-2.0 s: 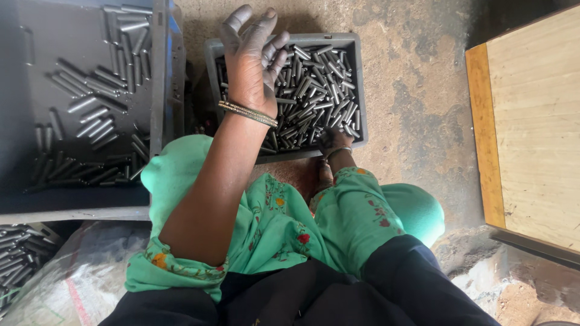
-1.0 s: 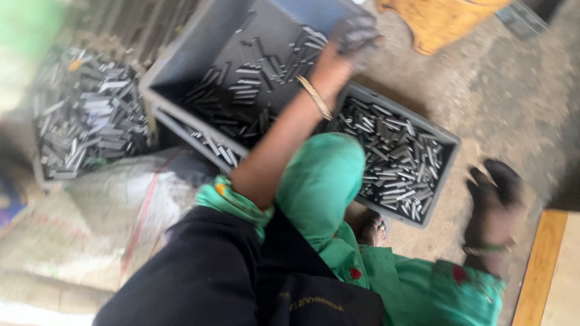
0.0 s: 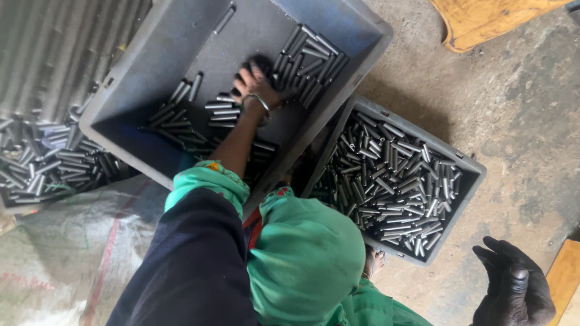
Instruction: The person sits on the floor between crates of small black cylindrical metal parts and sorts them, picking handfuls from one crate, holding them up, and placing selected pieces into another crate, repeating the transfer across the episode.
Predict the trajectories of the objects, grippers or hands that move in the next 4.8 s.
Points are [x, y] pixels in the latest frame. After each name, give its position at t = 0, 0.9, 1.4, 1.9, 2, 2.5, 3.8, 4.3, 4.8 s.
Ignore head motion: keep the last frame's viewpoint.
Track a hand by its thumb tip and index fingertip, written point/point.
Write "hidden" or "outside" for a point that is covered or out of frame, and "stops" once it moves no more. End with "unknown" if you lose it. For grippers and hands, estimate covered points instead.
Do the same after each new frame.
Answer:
bunch of small black metal tubes: [257, 71] [264, 91] [256, 84] [246, 77] [280, 87] [451, 230] [421, 245] [416, 238] [415, 239]
left hand: [292, 92]/[247, 61] [271, 93]/[269, 79] [268, 94]/[256, 82] [261, 79]/[262, 67] [296, 93]/[300, 81] [464, 242]/[470, 230] [435, 247]/[439, 235] [436, 238]/[438, 227] [433, 243]/[440, 223]
right hand: [519, 267]/[502, 255] [493, 255]/[492, 246] [483, 259]/[492, 244] [443, 241]/[463, 225] [428, 240]/[459, 220] [397, 268]/[534, 261] [401, 254]/[451, 222] [389, 255]/[452, 221] [391, 251]/[433, 224]

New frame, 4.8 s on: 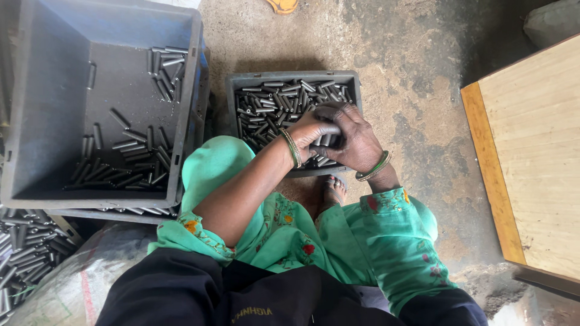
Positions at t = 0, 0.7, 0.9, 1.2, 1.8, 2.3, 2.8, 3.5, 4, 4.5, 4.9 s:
bunch of small black metal tubes: [326, 135] hidden hidden hidden [358, 119] [358, 121] [415, 131] outside outside outside [572, 241]
left hand: [341, 131]/[341, 117] [334, 97]/[321, 110] [351, 108]/[331, 112] [348, 106]/[334, 120] [317, 73]/[342, 79] [299, 70]/[344, 65] [282, 50]/[312, 52] [226, 47]/[247, 49] [229, 46]/[244, 49] [235, 47]/[245, 49] [238, 47]/[246, 48]
right hand: [315, 153]/[318, 110] [336, 109]/[309, 111] [345, 142]/[346, 104] [336, 117]/[319, 111] [339, 125]/[349, 108] [326, 122]/[368, 105] [379, 111]/[446, 110] outside outside [535, 161]/outside [518, 162]/outside

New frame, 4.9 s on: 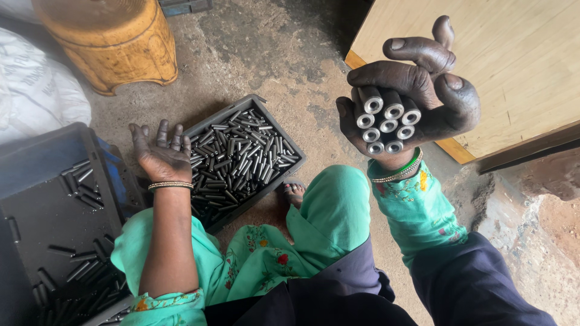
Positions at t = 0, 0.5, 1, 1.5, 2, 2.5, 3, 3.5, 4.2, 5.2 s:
bunch of small black metal tubes: [386, 120] [374, 124] [562, 112] outside outside [472, 114] [298, 139] [289, 143] [291, 153] hidden
left hand: [131, 128]/[146, 125] [132, 127]/[145, 124] [122, 127]/[136, 127] [113, 137]/[121, 132] [109, 133]/[118, 133] [119, 128]/[131, 131] [152, 115]/[154, 116] [157, 109]/[160, 110] [138, 115]/[143, 114] [176, 119]/[167, 120]
right hand: [336, 91]/[440, 79] [328, 94]/[426, 82] [517, 59]/[535, 57] outside outside [460, 116]/[469, 100] [303, 110]/[295, 111] [291, 112]/[283, 115] [283, 145]/[290, 139] [270, 100]/[268, 91]

